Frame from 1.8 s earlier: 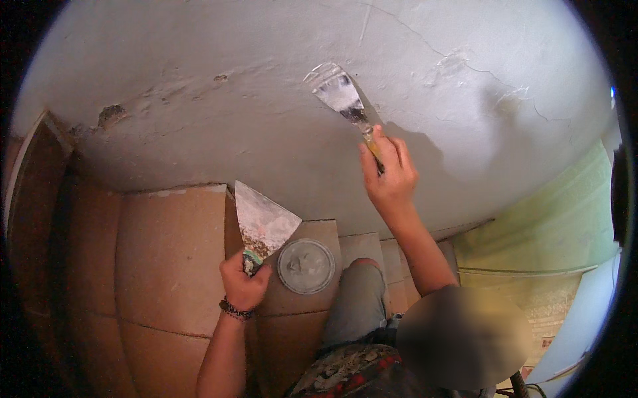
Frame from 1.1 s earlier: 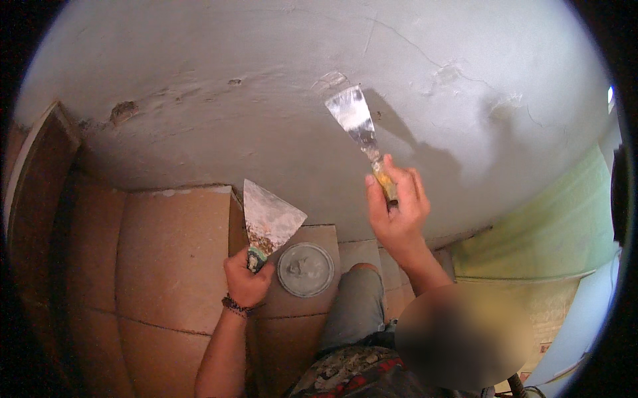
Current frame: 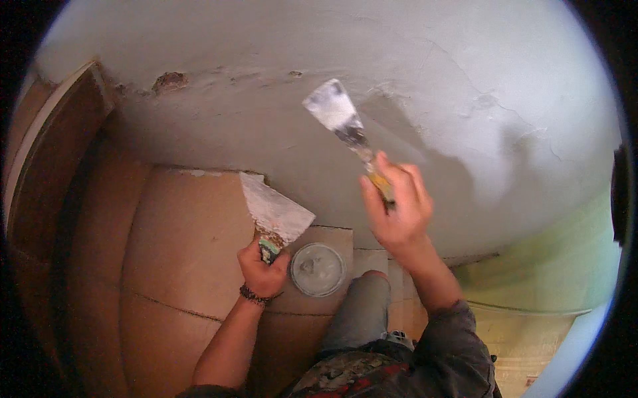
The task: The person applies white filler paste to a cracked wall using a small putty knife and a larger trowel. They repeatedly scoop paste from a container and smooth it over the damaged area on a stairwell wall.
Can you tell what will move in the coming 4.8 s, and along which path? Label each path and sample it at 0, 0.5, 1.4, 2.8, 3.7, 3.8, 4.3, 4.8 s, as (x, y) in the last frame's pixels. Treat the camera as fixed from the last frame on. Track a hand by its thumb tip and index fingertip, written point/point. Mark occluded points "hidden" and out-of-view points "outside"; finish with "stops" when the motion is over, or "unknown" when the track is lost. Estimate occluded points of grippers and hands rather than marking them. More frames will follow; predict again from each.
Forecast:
narrow putty knife with yellow handle: (359, 144) (350, 144) (371, 228) (358, 272) (389, 278) (377, 274) (359, 262) (383, 258)
wide scraper with green and black handle: (273, 227) (279, 226) (302, 253) (295, 245) (291, 234) (293, 232) (311, 245) (314, 253)
left hand: (285, 249)/(282, 240) (290, 250)/(285, 240) (275, 270)/(272, 262) (269, 257)/(266, 249) (276, 257)/(269, 247) (281, 257)/(273, 246) (301, 269)/(293, 260) (308, 275)/(302, 271)
right hand: (368, 178)/(381, 156) (361, 182)/(358, 160) (394, 230)/(383, 215) (371, 283)/(354, 291) (404, 287)/(380, 300) (391, 285)/(370, 295) (367, 274)/(354, 277) (395, 273)/(370, 276)

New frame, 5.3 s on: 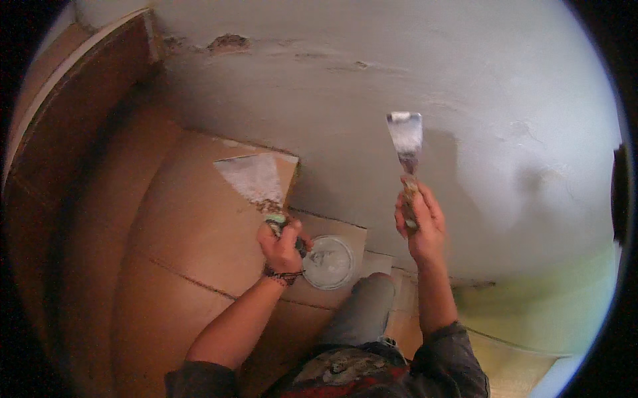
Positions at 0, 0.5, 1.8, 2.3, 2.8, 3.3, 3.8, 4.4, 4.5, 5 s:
narrow putty knife with yellow handle: (409, 169) (390, 110) (337, 127) (324, 127) (349, 123) (369, 176) (388, 104) (376, 98) (384, 102) (388, 111)
right hand: (417, 197)/(406, 180) (395, 138)/(404, 117) (314, 149)/(339, 141) (306, 149)/(330, 137) (332, 146)/(352, 135) (378, 200)/(373, 182) (398, 130)/(403, 111) (393, 125)/(393, 106) (399, 129)/(399, 109) (401, 137)/(403, 112)

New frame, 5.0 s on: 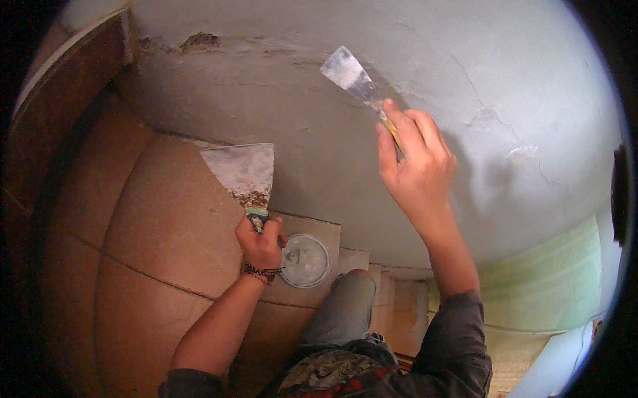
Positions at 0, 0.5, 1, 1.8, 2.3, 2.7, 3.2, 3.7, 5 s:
narrow putty knife with yellow handle: (375, 103) (371, 115) (328, 132) (316, 132) (345, 187) (360, 217) (357, 222) (365, 217) (353, 215)
wide scraper with green and black handle: (252, 193) (250, 196) (242, 195) (242, 193) (241, 190) (245, 190) (228, 193) (218, 196) (200, 197)
left hand: (273, 216)/(270, 223) (271, 217)/(270, 223) (268, 213)/(269, 212) (267, 213)/(268, 210) (268, 210)/(268, 211) (271, 211)/(269, 217) (258, 211)/(256, 213) (245, 210)/(245, 211) (229, 215)/(230, 216)
right hand: (387, 129)/(389, 105) (375, 142)/(385, 119) (314, 150)/(330, 146) (304, 145)/(321, 144) (352, 203)/(344, 200) (374, 227)/(351, 224) (371, 231)/(348, 228) (374, 227)/(354, 220) (353, 228)/(345, 216)

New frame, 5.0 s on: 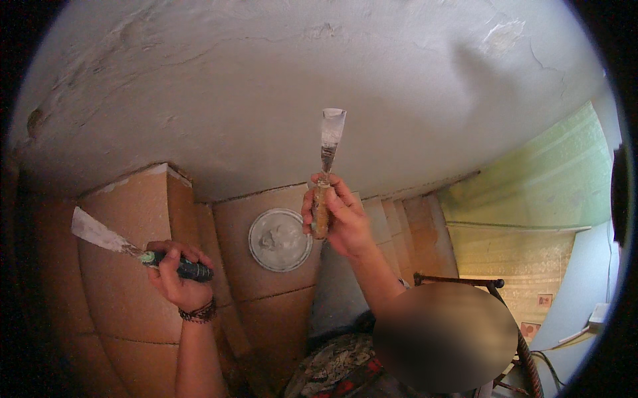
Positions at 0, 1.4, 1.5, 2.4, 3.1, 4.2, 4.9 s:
narrow putty knife with yellow handle: (325, 171) (287, 71) (273, 75) (389, 61) (392, 57) (302, 112) (308, 93)
right hand: (331, 189)/(314, 176) (263, 86)/(283, 93) (247, 87)/(268, 94) (408, 77)/(408, 53) (405, 78)/(411, 58) (270, 130)/(281, 133) (273, 117)/(285, 123)

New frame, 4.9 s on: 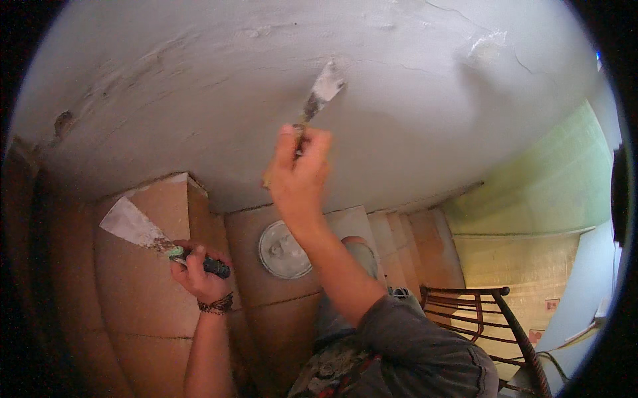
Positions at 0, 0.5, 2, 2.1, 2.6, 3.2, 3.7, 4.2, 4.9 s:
narrow putty knife with yellow handle: (306, 116) (313, 130) (341, 223) (326, 230) (303, 235) (312, 227) (313, 224) stops
wide scraper with green and black handle: (158, 242) (168, 233) (256, 192) (253, 185) (260, 179) (263, 181) (263, 181) (265, 181) (268, 180)
left hand: (193, 247)/(192, 243) (204, 242)/(204, 246) (254, 221)/(245, 219) (251, 215)/(242, 214) (253, 209)/(245, 209) (255, 212)/(247, 210) (256, 212)/(248, 210) (258, 212)/(248, 211) (260, 211)/(252, 209)
right hand: (276, 137)/(287, 142) (294, 152)/(300, 154) (351, 223)/(349, 216) (336, 232)/(334, 223) (310, 242)/(306, 235) (319, 233)/(322, 232) (319, 229)/(323, 228) stops

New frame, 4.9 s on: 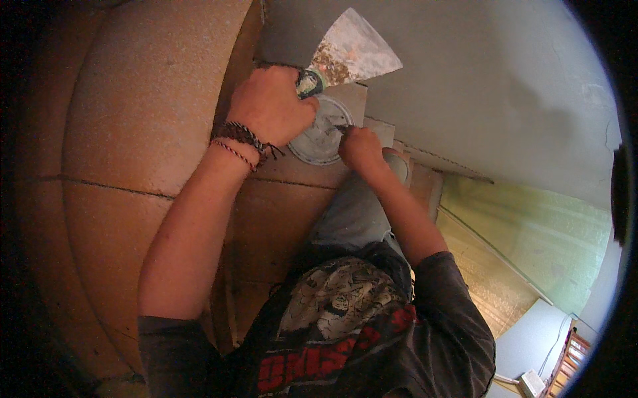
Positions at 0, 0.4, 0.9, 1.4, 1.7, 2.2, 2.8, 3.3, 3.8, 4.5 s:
narrow putty knife with yellow handle: (343, 129) (345, 132) (367, 133) (354, 146) (335, 170) (325, 163) (351, 138) (351, 142) (333, 160) (316, 165)
wide scraper with green and black handle: (332, 65) (332, 66) (326, 67) (324, 67) (323, 70) (324, 71) (325, 75) (329, 78) (331, 73) (324, 77)
left hand: (304, 98)/(292, 92) (310, 99)/(293, 92) (302, 101)/(287, 94) (300, 101)/(288, 96) (301, 104)/(287, 100) (300, 101)/(288, 97) (301, 107)/(290, 102) (307, 111)/(296, 105) (308, 106)/(295, 102) (304, 109)/(292, 103)
right hand: (346, 141)/(350, 142) (356, 137)/(361, 142) (378, 129)/(376, 133) (362, 144)/(362, 147) (343, 178)/(343, 179) (329, 168)/(331, 168) (360, 138)/(361, 141) (361, 142)/(360, 145) (340, 163)/(342, 165) (316, 168)/(318, 170)

